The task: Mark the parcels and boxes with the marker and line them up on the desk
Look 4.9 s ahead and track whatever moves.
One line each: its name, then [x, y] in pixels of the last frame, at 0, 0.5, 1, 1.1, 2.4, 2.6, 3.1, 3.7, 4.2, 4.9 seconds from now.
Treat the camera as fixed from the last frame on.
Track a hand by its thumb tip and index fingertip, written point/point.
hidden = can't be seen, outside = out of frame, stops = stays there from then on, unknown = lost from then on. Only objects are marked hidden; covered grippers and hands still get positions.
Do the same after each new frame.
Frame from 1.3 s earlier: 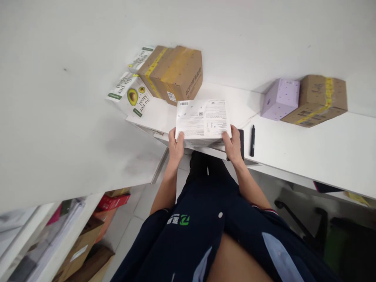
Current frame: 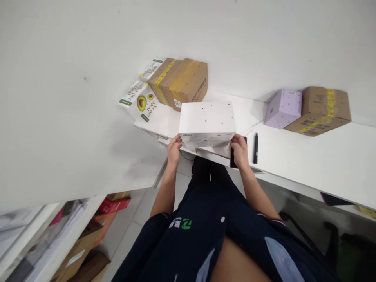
white avocado Super Meal box: [207, 124] [207, 122] [210, 127] [209, 127] [212, 125] [215, 125] [211, 124] [211, 129] [210, 128] [204, 122]
black marker: [256, 148] [256, 148] [256, 148] [256, 148] [256, 148] [256, 148] [256, 148] [257, 140] [259, 129] [211, 122]
left hand: [179, 139]/[180, 135] [187, 121]/[187, 125] [189, 148]/[184, 141] [186, 146]/[182, 138] [197, 149]/[175, 132] [199, 148]/[184, 129] [203, 143]/[194, 129] [210, 140]/[192, 122] [209, 141]/[196, 126] [208, 142]/[196, 126]
right hand: [230, 145]/[230, 138] [227, 123]/[229, 115] [231, 145]/[234, 138] [234, 143]/[234, 138] [227, 149]/[244, 129] [226, 148]/[242, 126] [220, 143]/[226, 129] [253, 145]/[256, 138] [249, 122]/[252, 119] [204, 119]/[206, 123]

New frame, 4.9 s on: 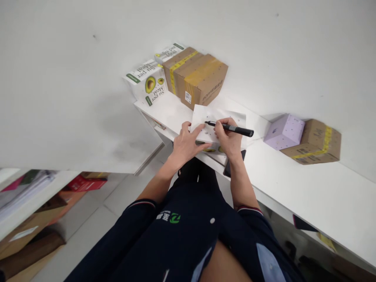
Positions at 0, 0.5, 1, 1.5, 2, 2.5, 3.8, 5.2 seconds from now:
white avocado Super Meal box: [217, 125] [217, 129] [222, 131] [235, 137] stops
black marker: [230, 128] [250, 138] [260, 167] [274, 173] stops
black smartphone: [234, 164] [234, 164] [234, 164] [239, 162] [244, 161] [254, 171] [218, 158] [214, 155]
left hand: [211, 145]/[202, 126] [210, 144]/[201, 126] [213, 141]/[201, 121] [194, 156]/[188, 144] [209, 172]/[209, 166] [231, 172]/[237, 159] [200, 151]/[217, 155] [197, 151]/[215, 152]
right hand: [216, 122]/[215, 126] [238, 124]/[235, 125] [260, 166]/[258, 155] [230, 166]/[239, 157] [232, 166]/[247, 154] [226, 180]/[256, 164] [225, 163]/[226, 155] [222, 163]/[224, 152]

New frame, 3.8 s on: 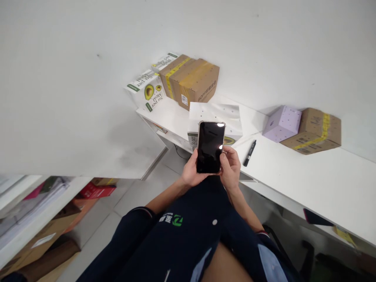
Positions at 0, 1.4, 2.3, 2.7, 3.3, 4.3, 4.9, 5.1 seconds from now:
white avocado Super Meal box: [216, 119] [216, 119] [216, 119] [216, 119] [216, 119] [208, 122] [158, 102] [154, 96]
black smartphone: [210, 147] [208, 146] [208, 145] [214, 147] [244, 161] [237, 151] stops
left hand: [197, 147]/[214, 149] [195, 147]/[212, 147] [195, 145]/[211, 146] [202, 147]/[215, 148] [226, 168]/[228, 156] [197, 143]/[188, 131] [167, 118]/[152, 113] [160, 112]/[144, 105]
right hand: [221, 154]/[222, 148] [218, 155]/[219, 145] [217, 153]/[219, 144] [220, 159]/[225, 145] [230, 171]/[244, 159] [221, 144]/[230, 134] [196, 149]/[198, 135] [213, 159]/[214, 149]

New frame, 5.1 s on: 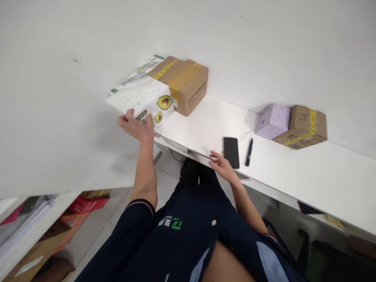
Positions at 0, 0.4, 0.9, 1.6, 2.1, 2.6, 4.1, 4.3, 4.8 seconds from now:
small purple box: [273, 121] [273, 121] [274, 120] [201, 131] [203, 138] [201, 140] [195, 139] [198, 140] [199, 144]
left hand: [151, 117]/[132, 111] [151, 119]/[128, 114] [174, 153]/[165, 146] [182, 151]/[176, 143] [179, 136]/[183, 134] unknown
right hand: [209, 162]/[209, 152] [250, 154]/[256, 147] [262, 125]/[284, 123] [206, 145]/[209, 126] [213, 144]/[216, 131] [214, 145]/[215, 134] [205, 152]/[206, 151] [205, 152]/[203, 151] [209, 152]/[209, 148]

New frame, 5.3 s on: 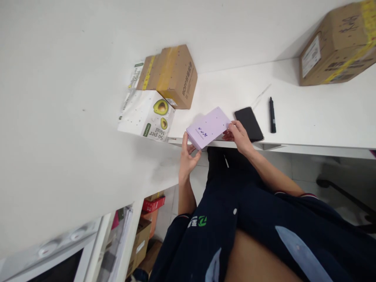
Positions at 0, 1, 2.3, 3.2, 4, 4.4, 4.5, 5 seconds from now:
small purple box: [208, 128] [208, 130] [208, 127] [201, 135] [193, 136] [193, 136] stops
black marker: [273, 115] [273, 115] [273, 115] [267, 114] [219, 122] [217, 123] [218, 123] [269, 115]
right hand: [228, 122]/[228, 127] [223, 140]/[228, 135] [229, 139]/[232, 130] [250, 113]/[257, 103] [211, 128]/[213, 129] [210, 129]/[213, 130] [211, 128]/[214, 129] [272, 107]/[269, 99]

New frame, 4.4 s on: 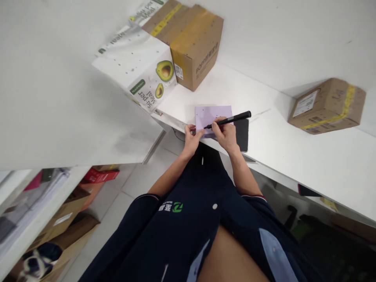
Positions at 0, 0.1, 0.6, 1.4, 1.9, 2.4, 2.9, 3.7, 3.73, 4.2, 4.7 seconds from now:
small purple box: [212, 120] [213, 120] [217, 119] [227, 120] stops
black marker: [228, 120] [229, 120] [267, 134] [264, 136] stops
black smartphone: [241, 136] [241, 136] [241, 136] [241, 131] [236, 137] [211, 142] [212, 142] [212, 140] [212, 140] [214, 138] [225, 135]
left hand: [204, 129]/[194, 127] [204, 129]/[194, 127] [204, 126]/[196, 125] [204, 142]/[202, 145] [221, 142]/[226, 137] [196, 135]/[211, 135] [199, 136]/[211, 134] [199, 135]/[210, 132] [199, 135]/[210, 132] [201, 134]/[213, 132] [215, 142]/[205, 111]
right hand: [212, 122]/[212, 125] [213, 122]/[213, 124] [266, 129]/[266, 121] [228, 142]/[244, 129] [229, 150]/[249, 133] [222, 143]/[222, 137] [221, 143]/[223, 140] [220, 144]/[224, 139] [220, 144]/[224, 139] [210, 152]/[222, 134] unknown

